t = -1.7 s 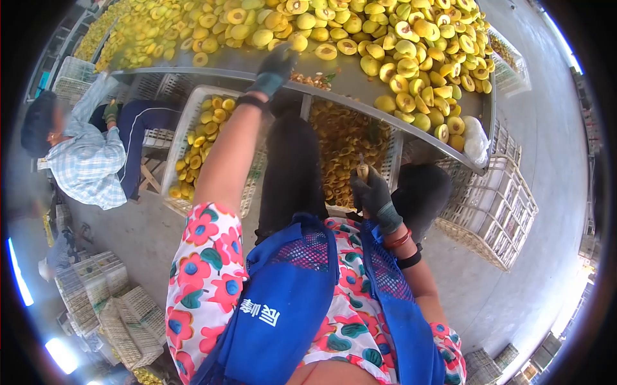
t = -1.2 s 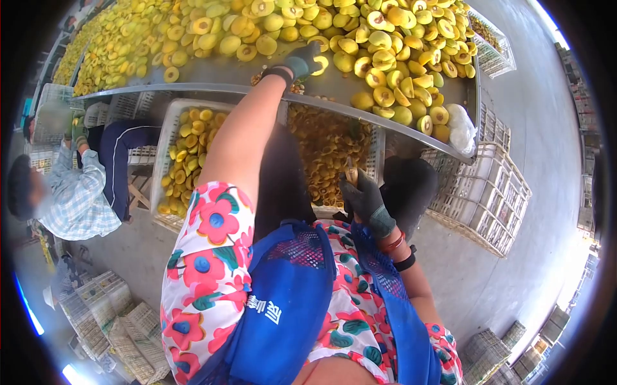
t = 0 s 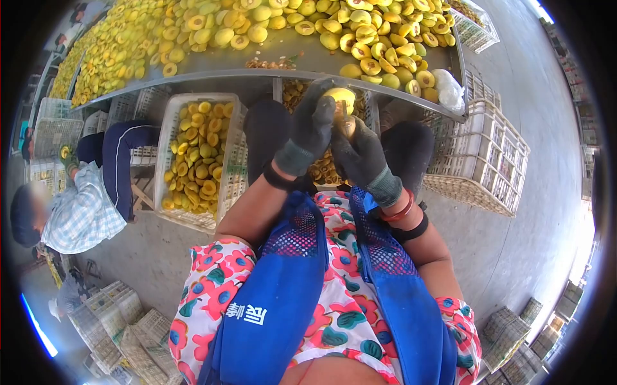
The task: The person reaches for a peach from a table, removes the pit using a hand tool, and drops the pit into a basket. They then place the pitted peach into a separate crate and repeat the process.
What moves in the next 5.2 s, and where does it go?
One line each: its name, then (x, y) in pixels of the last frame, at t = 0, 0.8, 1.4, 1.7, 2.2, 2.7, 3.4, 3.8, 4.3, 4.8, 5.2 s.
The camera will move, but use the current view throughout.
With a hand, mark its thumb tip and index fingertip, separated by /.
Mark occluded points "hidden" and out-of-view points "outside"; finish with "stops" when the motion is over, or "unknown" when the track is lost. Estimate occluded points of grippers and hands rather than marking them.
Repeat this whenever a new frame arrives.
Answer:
wooden-handled pitting knife: (347, 123) (328, 138) (335, 125) (336, 124) (350, 116) (358, 84) (357, 117) (349, 116) (340, 127) (332, 126) (358, 112)
yellow peach half: (338, 100) (319, 95) (197, 104) hidden hidden hidden hidden hidden hidden hidden hidden
yellow peach half: hidden hidden hidden hidden (308, 31) (333, 48) (350, 91) (344, 92) (343, 102) (165, 105) hidden
left hand: (330, 99)/(338, 84) (305, 85)/(323, 82) (204, 100)/(189, 97) (281, 38)/(269, 28) (311, 32)/(301, 23) (334, 40)/(334, 40) (346, 86)/(350, 73) (342, 92)/(342, 75) (323, 92)/(335, 84) (181, 109)/(169, 93) (240, 84)/(240, 76)
right hand: (332, 136)/(332, 131) (321, 150)/(320, 160) (328, 131)/(328, 138) (328, 131)/(331, 137) (342, 125)/(345, 128) (343, 97)/(349, 94) (343, 127)/(340, 132) (336, 126)/(333, 129) (336, 137)/(333, 146) (323, 138)/(323, 138) (355, 123)/(359, 112)

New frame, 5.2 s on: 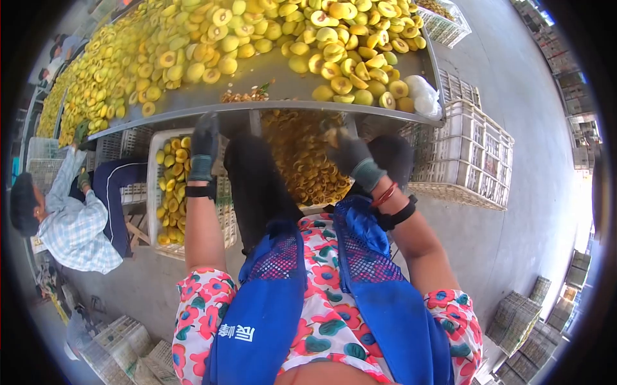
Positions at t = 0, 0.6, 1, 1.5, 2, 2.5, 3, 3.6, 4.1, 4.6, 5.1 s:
wooden-handled pitting knife: (332, 136) (399, 89) (352, 76) (368, 51) (360, 46) (382, 40) outside outside outside (338, 9) (340, 23)
heap of yellow peach halves: (352, 43) (352, 43) (319, 32) (302, 16) (311, 17) (323, 14) (357, 8) (346, 13) (337, 18) (332, 17) (312, 26)
left hand: (215, 123)/(213, 114) (293, 100)/(292, 88) (241, 80)/(234, 70) outside outside (287, 23)/(279, 4) outside outside (325, 7)/outside (311, 19)/(309, 4) outside
right hand: (330, 147)/(333, 136) (398, 93)/(401, 93) (354, 82)/(358, 80) (359, 57)/(362, 46) (353, 52)/(359, 39) (373, 42)/(379, 36) outside outside outside (337, 12)/(337, 6) (341, 31)/(336, 20)

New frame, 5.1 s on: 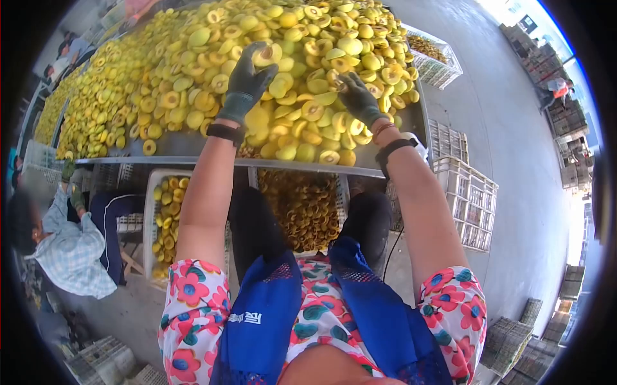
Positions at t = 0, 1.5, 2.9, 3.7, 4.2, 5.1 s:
wooden-handled pitting knife: (340, 85) (320, 228) (309, 231) (306, 244) (295, 243) (308, 217)
yellow peach half: (267, 56) (297, 223) (298, 214) (300, 223) (249, 202) hidden
heap of yellow peach halves: (313, 87) (317, 101) stops
left hand: (276, 66)/(263, 46) (292, 228)/(296, 201) (297, 217)/(292, 197) (299, 229)/(298, 205) (231, 206)/(240, 194) (263, 131)/(256, 120)
right hand: (341, 94)/(337, 81) (313, 241)/(320, 228) (302, 247)/(299, 246) (303, 256)/(306, 259) (289, 255)/(288, 256) (298, 228)/(302, 224)

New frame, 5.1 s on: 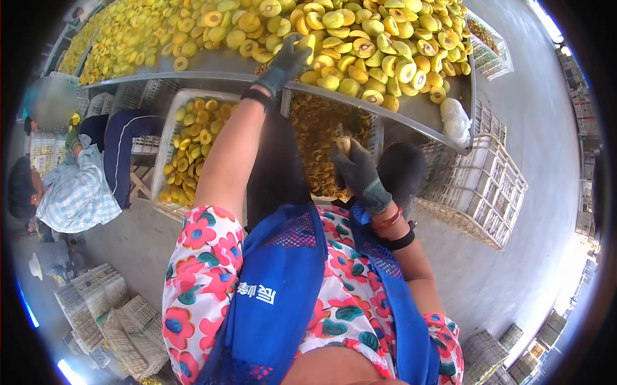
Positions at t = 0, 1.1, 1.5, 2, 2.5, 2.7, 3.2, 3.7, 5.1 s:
wooden-handled pitting knife: (344, 144) (333, 156) (328, 162) (339, 154) (350, 154) (376, 139) (373, 143) (353, 147) (331, 161)
yellow peach half: (305, 48) (335, 126) (313, 108) hidden hidden hidden hidden hidden hidden
yellow peach half: hidden hidden hidden hidden hidden (344, 77) (347, 123) (342, 130) hidden
left hand: (311, 51)/(305, 41) (332, 132)/(330, 109) (290, 114)/(297, 102) (218, 99)/(199, 91) (332, 86)/(321, 77) (340, 76)/(334, 67) (343, 121)/(342, 95) (322, 114)/(345, 105) (191, 96)/(180, 93)
right hand: (332, 154)/(336, 151) (326, 167)/(321, 167) (322, 173)/(321, 176) (331, 163)/(331, 164) (342, 164)/(344, 161) (366, 141)/(366, 139) (353, 147)/(360, 139) (340, 158)/(353, 145) (326, 172)/(328, 164)

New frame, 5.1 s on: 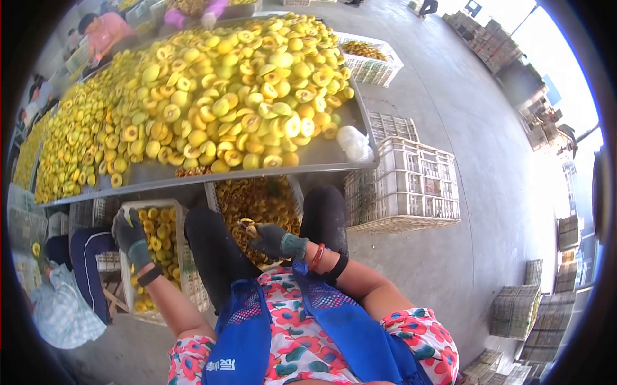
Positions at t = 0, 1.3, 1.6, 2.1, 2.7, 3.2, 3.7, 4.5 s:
wooden-handled pitting knife: (251, 230) (294, 204) (301, 208) (301, 210) (298, 202) (285, 211) (271, 217) (262, 221)
yellow peach half: hidden (228, 152) (229, 156) (244, 181) (274, 213) (268, 206) (244, 203) (254, 204)
left hand: (130, 210)/(122, 209) (241, 165)/(230, 152) (236, 157)/(226, 148) (246, 176)/(248, 170) (280, 217)/(274, 202) (266, 214)/(265, 198) (231, 198)/(241, 189) (236, 197)/(250, 191)
right hand: (250, 240)/(250, 233) (287, 216)/(290, 214) (294, 216)/(296, 215) (293, 219)/(294, 218) (286, 214)/(293, 201) (274, 221)/(281, 207) (263, 230)/(267, 218) (253, 235)/(255, 226)

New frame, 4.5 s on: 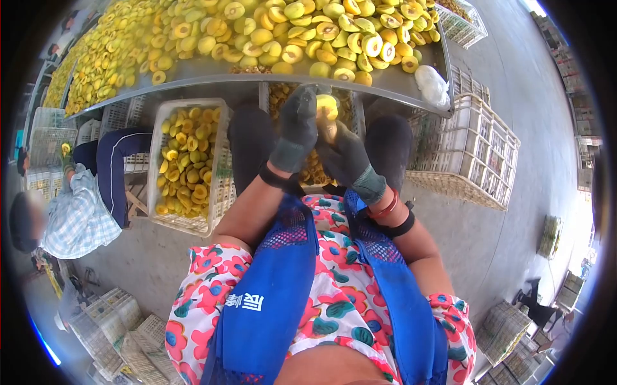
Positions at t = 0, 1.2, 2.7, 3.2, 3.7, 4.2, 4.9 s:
wooden-handled pitting knife: (329, 130) (316, 138) (335, 118) (329, 126) (326, 135) (306, 152) (321, 132)
yellow peach half: hidden hidden (320, 96) (321, 103) (321, 109) (264, 107) hidden
left hand: (308, 93)/(323, 92) (191, 114)/(182, 109) (314, 87)/(322, 77) (320, 97)/(322, 83) (323, 106)/(323, 92) (268, 106)/(262, 94) (296, 51)/(284, 39)
right hand: (315, 143)/(319, 135) (309, 149)/(315, 142) (320, 129)/(326, 119) (314, 143)/(314, 131) (315, 151)/(312, 150) (301, 167)/(298, 165) (312, 143)/(313, 146)

